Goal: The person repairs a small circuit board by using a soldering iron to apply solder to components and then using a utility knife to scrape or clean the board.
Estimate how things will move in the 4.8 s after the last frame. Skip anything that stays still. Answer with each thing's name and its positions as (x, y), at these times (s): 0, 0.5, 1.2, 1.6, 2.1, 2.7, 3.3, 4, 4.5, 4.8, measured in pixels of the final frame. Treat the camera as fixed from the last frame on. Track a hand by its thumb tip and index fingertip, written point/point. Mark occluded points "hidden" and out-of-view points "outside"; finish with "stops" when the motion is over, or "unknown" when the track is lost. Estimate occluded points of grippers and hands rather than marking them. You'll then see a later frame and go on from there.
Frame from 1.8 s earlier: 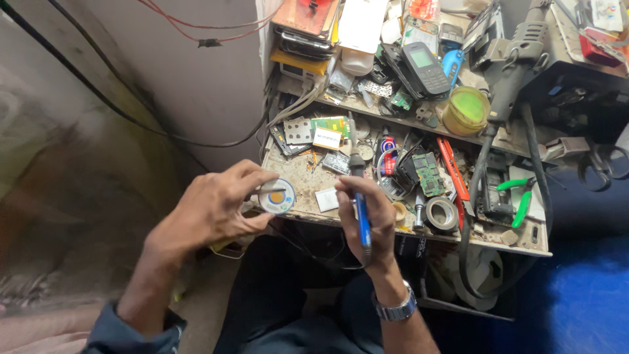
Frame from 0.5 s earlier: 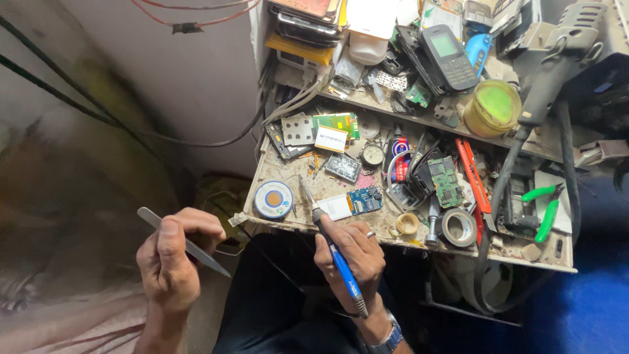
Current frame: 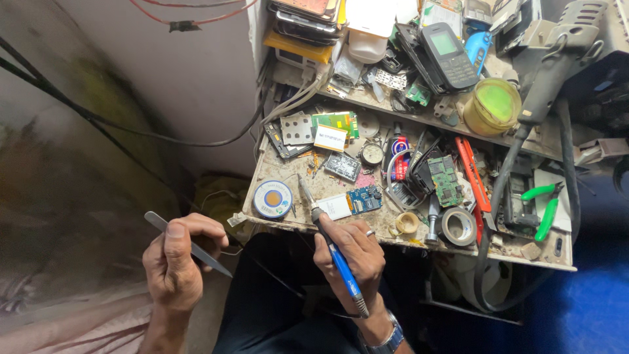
blue-handled soldering iron: (333, 250) (343, 249) (434, 279) (433, 273) (433, 274) (423, 274) (409, 275) stops
metal tweezers: (190, 245) (193, 237) (344, 148) (361, 153) (363, 156) (314, 214) (322, 218) stops
left hand: (173, 225)/(216, 234) (168, 224)/(215, 226) (368, 157)/(364, 147) (377, 159)/(377, 150) (378, 162)/(381, 154) (338, 212)/(339, 199) (335, 220)/(336, 208) stops
right hand: (320, 233)/(324, 216) (334, 237)/(339, 219) (424, 266)/(430, 244) (423, 265)/(428, 244) (422, 264)/(427, 243) (411, 266)/(414, 245) (398, 263)/(400, 249) (393, 266)/(396, 252) stops

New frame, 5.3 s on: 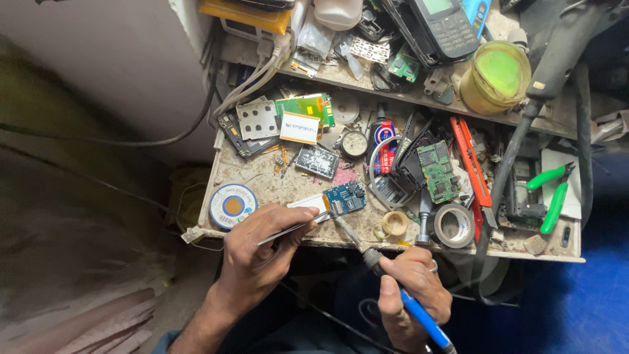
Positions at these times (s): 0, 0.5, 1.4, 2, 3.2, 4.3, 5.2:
right hand: (382, 274)/(386, 257) (380, 274)/(383, 258) (381, 275)/(384, 259) (374, 275)/(378, 259) (371, 277)/(376, 260) (372, 271)/(376, 254) (370, 269)/(374, 254)

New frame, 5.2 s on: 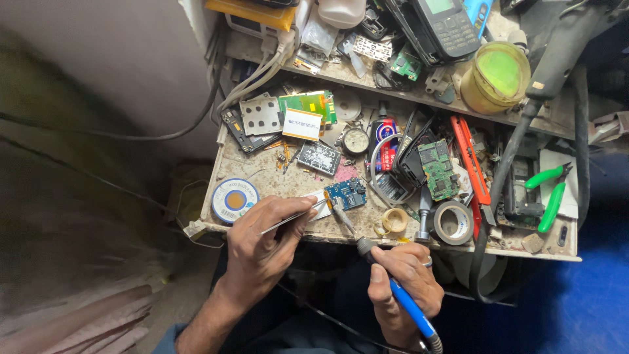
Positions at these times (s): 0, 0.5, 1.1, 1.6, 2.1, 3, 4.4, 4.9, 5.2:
right hand: (373, 265)/(378, 250) (373, 265)/(378, 249) (371, 263)/(376, 249) (371, 264)/(375, 248) (369, 263)/(375, 247) (367, 262)/(373, 244) (385, 273)/(389, 257) stops

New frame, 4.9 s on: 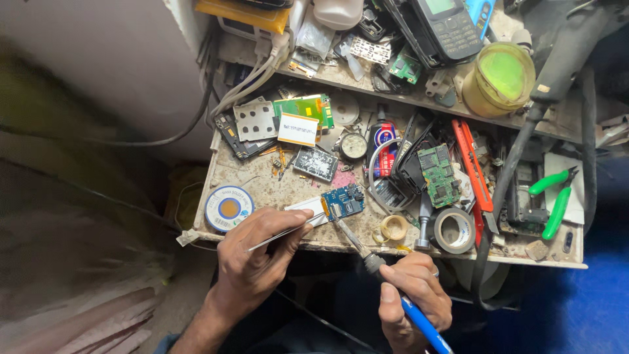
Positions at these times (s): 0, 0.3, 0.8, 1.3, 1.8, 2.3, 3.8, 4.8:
blue-handled soldering iron: (399, 294) (397, 293) (403, 295) (402, 325) (391, 332) (398, 333) outside hidden
metal tweezers: (285, 231) (284, 230) (278, 226) (252, 255) hidden hidden hidden hidden
small blue circuit board with white display: (325, 206) (324, 206) (325, 207) (325, 207) (334, 210) (336, 213) outside outside
left hand: (310, 230)/(300, 215) (310, 230)/(299, 216) (304, 226)/(295, 213) (288, 240)/(284, 233) (336, 231)/(319, 202) (323, 223)/(316, 194) outside/(247, 348) unknown
right hand: (385, 283)/(387, 267) (384, 282)/(387, 265) (387, 283)/(388, 264) (378, 307)/(391, 289) (366, 310)/(380, 299) (373, 317)/(389, 299) outside unknown

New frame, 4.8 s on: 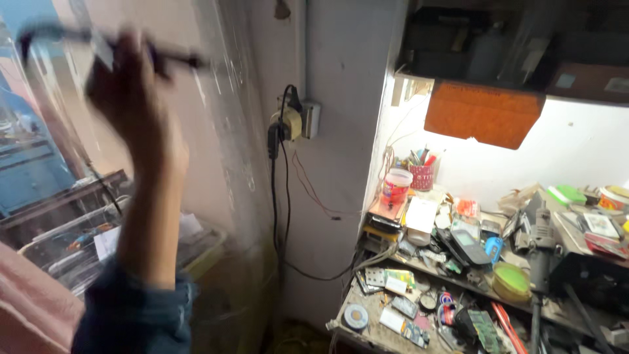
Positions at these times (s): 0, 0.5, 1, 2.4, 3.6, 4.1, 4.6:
metal tweezers: hidden hidden hidden hidden (389, 342) outside hidden
small blue circuit board with white display: (405, 327) (405, 327) (405, 327) (405, 327) (405, 327) (433, 324) (438, 332)
orange utility knife: (509, 329) (509, 329) (509, 329) (560, 346) outside outside outside
left hand: (142, 58)/(157, 67) (243, 128)/(241, 130) (310, 241)/(306, 235) (431, 353)/(438, 330) (402, 335)/(405, 337) outside/(422, 337) outside/(412, 344)

